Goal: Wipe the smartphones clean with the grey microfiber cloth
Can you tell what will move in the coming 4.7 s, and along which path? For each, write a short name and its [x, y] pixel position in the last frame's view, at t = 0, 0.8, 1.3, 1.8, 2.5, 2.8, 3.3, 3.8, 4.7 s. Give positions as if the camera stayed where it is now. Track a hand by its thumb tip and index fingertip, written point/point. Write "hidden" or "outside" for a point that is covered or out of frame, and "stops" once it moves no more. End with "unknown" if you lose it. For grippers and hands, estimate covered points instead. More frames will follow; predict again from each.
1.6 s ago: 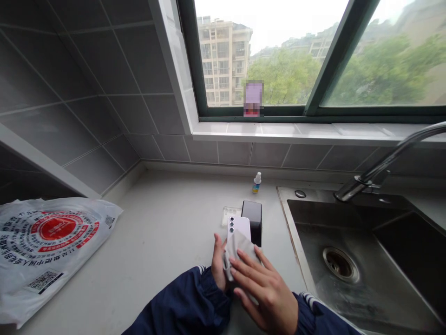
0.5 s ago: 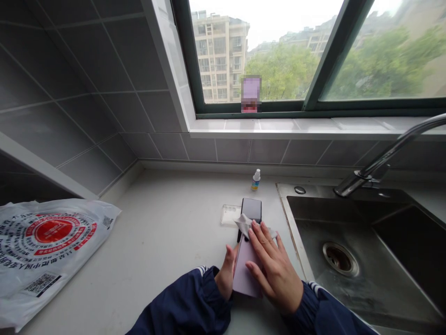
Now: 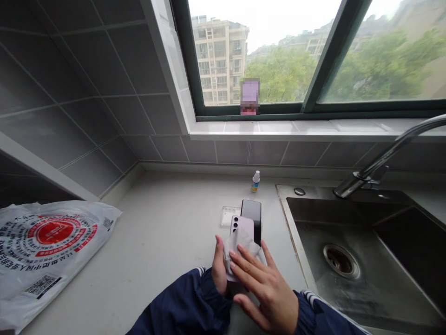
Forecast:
lilac smartphone: [241, 248] [253, 271] [251, 270] [254, 279] [249, 267] [249, 264] [245, 256] [246, 249] [241, 247]
grey microfiber cloth: [245, 253] [254, 233] [258, 234] [253, 234] [262, 237] [263, 238] [258, 242] [262, 243] [245, 245]
left hand: [219, 235]/[249, 240] [239, 254]/[263, 251] [233, 245]/[265, 255] [240, 251]/[271, 268] [230, 241]/[266, 256] [231, 242]/[266, 258] [227, 241]/[262, 260] [227, 236]/[262, 245] [233, 234]/[246, 231]
right hand: [237, 295]/[228, 267] [267, 250]/[258, 230] [271, 241]/[265, 232] [267, 247]/[258, 230] [267, 237]/[264, 230] [267, 236]/[264, 228] [260, 248]/[256, 235] [262, 244]/[255, 237] [252, 266]/[242, 245]

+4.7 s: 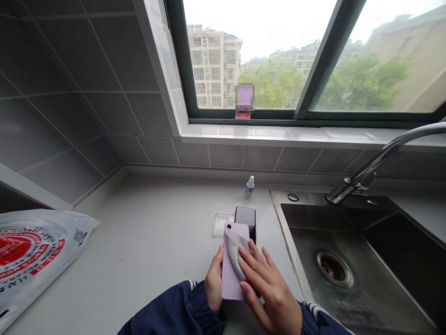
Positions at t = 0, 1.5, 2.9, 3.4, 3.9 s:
grey microfiber cloth: [240, 259] [240, 259] [228, 284] [224, 289] [231, 285]
left hand: [226, 246]/[240, 242] [219, 242]/[242, 238] [215, 246]/[243, 254] unknown
right hand: [248, 283]/[236, 260] [244, 295]/[238, 262] [231, 313]/[221, 284] [234, 310]/[220, 291] [240, 307]/[232, 276]

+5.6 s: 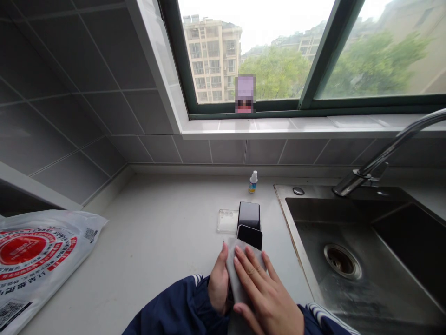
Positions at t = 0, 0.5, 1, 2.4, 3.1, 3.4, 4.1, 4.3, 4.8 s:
lilac smartphone: [246, 262] [236, 254] [246, 264] [236, 255] [248, 277] [250, 282] [241, 259] [236, 256] [238, 257]
grey microfiber cloth: [242, 276] [232, 288] [240, 275] [237, 275] [256, 256] [254, 260] [237, 279] stops
left hand: [229, 244]/[250, 245] [210, 236]/[239, 232] [220, 243]/[251, 245] [211, 235]/[237, 227] [241, 257]/[256, 239] [245, 262]/[257, 240] [216, 239]/[244, 238] [210, 235]/[238, 232] [212, 238]/[237, 230]
right hand: [237, 302]/[234, 262] outside/[221, 289] [237, 301]/[235, 261] [233, 323]/[228, 275] [254, 272]/[257, 239] [250, 280]/[251, 245] [230, 334]/[222, 283] outside/[220, 295] outside/[221, 288]

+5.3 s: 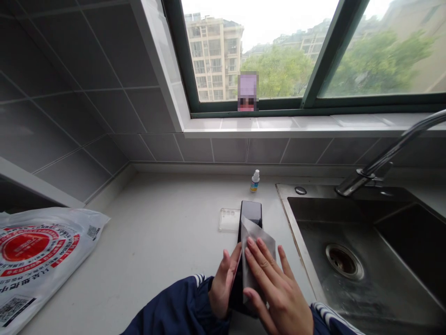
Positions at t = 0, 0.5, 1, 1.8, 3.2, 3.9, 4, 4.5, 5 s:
lilac smartphone: [247, 271] [240, 266] [244, 265] [248, 266] [235, 256] [251, 276] [251, 280] stops
grey microfiber cloth: [256, 254] [257, 251] [259, 246] [247, 269] [236, 278] [251, 264] [257, 261] [258, 254] [262, 258]
left hand: [227, 249]/[252, 240] [216, 236]/[243, 229] [221, 239]/[246, 231] [230, 244]/[255, 248] [211, 232]/[238, 228] [229, 249]/[255, 246] [231, 252]/[257, 244] [228, 250]/[254, 236] [226, 251]/[250, 238]
right hand: [247, 285]/[245, 251] [263, 276]/[258, 245] [260, 271]/[257, 241] [236, 312]/[232, 266] [237, 313]/[225, 288] [247, 290]/[236, 263] [250, 284]/[242, 255] [262, 273]/[253, 245] [269, 264]/[255, 256]

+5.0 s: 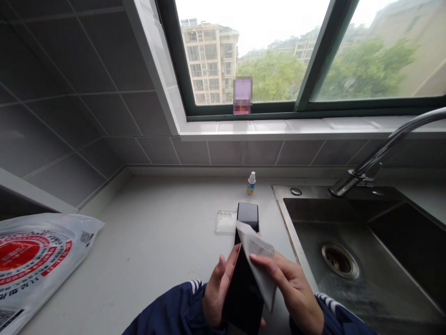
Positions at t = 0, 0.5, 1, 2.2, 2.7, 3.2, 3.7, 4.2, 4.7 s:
lilac smartphone: [247, 284] [250, 297] [247, 291] [232, 260] [234, 264] [240, 271] [246, 274] [237, 260] [236, 260]
grey microfiber cloth: [259, 260] [261, 267] [258, 264] [247, 260] [248, 268] [252, 251] [249, 262] [233, 282] [231, 283]
left hand: [223, 253]/[247, 239] [230, 264]/[258, 247] [229, 254]/[255, 243] [214, 235]/[235, 224] [217, 238]/[238, 226] [225, 249]/[245, 235] [224, 252]/[253, 243] [206, 239]/[234, 229] [207, 238]/[235, 229]
right hand: [265, 265]/[251, 257] [262, 265]/[252, 278] [260, 267]/[249, 264] [249, 288]/[241, 261] [266, 263]/[266, 237] [253, 283]/[244, 254] [242, 298]/[235, 261] outside/[219, 293] [239, 311]/[224, 299]

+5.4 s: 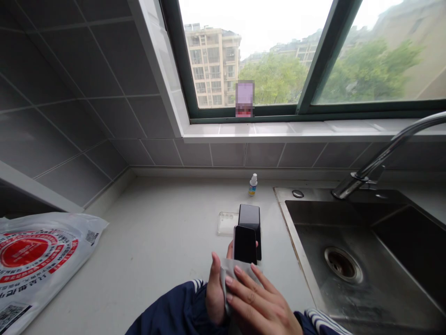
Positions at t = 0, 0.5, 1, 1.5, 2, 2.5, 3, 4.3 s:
lilac smartphone: [244, 265] [246, 268] [247, 269] [249, 273] [251, 279] [254, 285] [254, 287] [248, 283]
grey microfiber cloth: [237, 284] [236, 291] [239, 291] [243, 276] [250, 264] [264, 257] [266, 258] [272, 256]
left hand: [216, 250]/[242, 235] [218, 259]/[241, 242] [221, 260]/[243, 242] [225, 257]/[248, 246] [228, 257]/[257, 249] [239, 268]/[257, 252] [248, 281]/[261, 251] [224, 244]/[262, 250]
right hand: [239, 314]/[229, 299] [240, 315]/[237, 311] [241, 310]/[239, 314] [241, 304]/[237, 294] [250, 283]/[243, 266] [262, 265]/[256, 247] [273, 256]/[266, 245] [274, 259]/[267, 242]

